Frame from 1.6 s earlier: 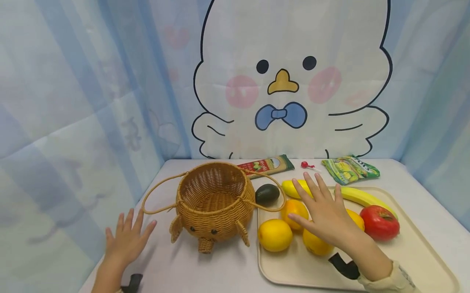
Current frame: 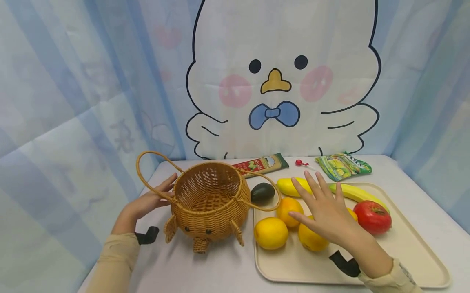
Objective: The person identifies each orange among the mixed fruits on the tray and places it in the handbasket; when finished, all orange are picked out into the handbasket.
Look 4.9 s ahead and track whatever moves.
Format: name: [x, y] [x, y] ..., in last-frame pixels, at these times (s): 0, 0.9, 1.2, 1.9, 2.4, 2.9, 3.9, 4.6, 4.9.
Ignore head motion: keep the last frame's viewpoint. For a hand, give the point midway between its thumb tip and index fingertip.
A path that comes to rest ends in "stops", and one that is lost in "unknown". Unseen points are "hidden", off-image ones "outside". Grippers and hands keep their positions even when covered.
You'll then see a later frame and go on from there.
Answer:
yellow-orange orange: [312, 237] [312, 237] [312, 237] [312, 237] [312, 237] [312, 235] [315, 234] [312, 200] [300, 186]

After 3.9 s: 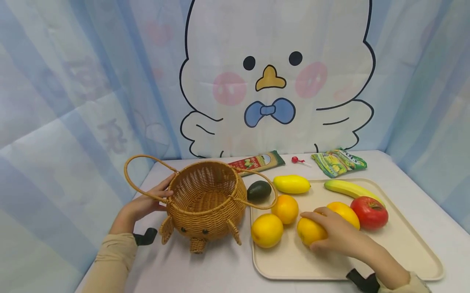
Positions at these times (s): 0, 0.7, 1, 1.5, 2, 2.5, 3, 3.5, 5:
yellow-orange orange: [312, 231] [309, 197] [297, 183] [263, 164] [226, 149] [197, 151] [188, 153] [189, 158] [206, 191]
right hand: [305, 230] [303, 189] [291, 176] [258, 157] [222, 142] [194, 145] [186, 149] [185, 154] [195, 173]

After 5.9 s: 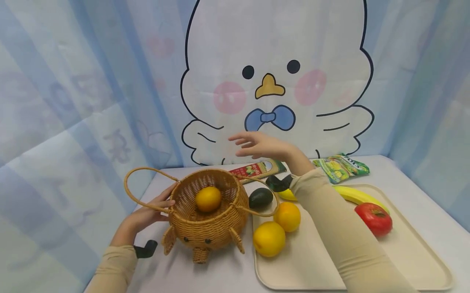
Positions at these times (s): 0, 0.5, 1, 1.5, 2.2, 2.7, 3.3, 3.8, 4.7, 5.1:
yellow-orange orange: [344, 226] [344, 226] [344, 226] [344, 226] [344, 226] [344, 226] [342, 232] [342, 231] [338, 219] [335, 197]
right hand: [233, 147] [272, 142] [296, 142] [323, 151] [336, 176] [334, 191] [327, 218] [328, 220] [326, 208] [327, 189]

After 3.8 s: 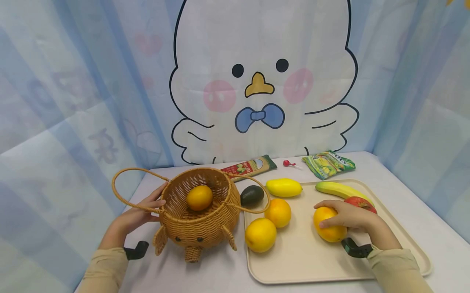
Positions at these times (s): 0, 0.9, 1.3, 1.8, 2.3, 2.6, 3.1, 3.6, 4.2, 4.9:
yellow-orange orange: [330, 224] [326, 213] [323, 192] [317, 178] [312, 174] [301, 167] [284, 162] [280, 164] [277, 161] [260, 160]
right hand: [316, 215] [315, 203] [316, 184] [310, 171] [305, 167] [294, 162] [278, 157] [273, 159] [269, 157] [252, 155]

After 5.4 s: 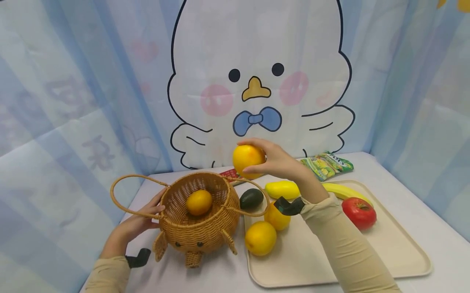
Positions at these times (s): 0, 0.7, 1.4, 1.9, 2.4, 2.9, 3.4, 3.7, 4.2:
yellow-orange orange: [249, 161] [235, 165] [225, 167] [222, 165] [219, 165] [215, 167] [212, 168] [211, 169] hidden
right hand: [241, 158] [228, 161] [218, 164] [215, 162] [211, 161] [208, 163] [205, 164] [204, 165] unknown

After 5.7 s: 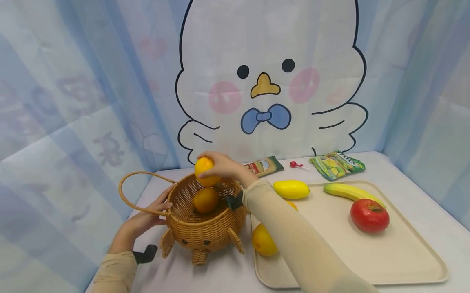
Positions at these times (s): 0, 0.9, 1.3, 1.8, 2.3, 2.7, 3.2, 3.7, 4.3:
yellow-orange orange: [209, 172] [210, 186] [214, 193] [216, 193] [224, 208] stops
right hand: [200, 167] [203, 184] [207, 191] [210, 193] [210, 191] [209, 189] [202, 187] [195, 178] [196, 171]

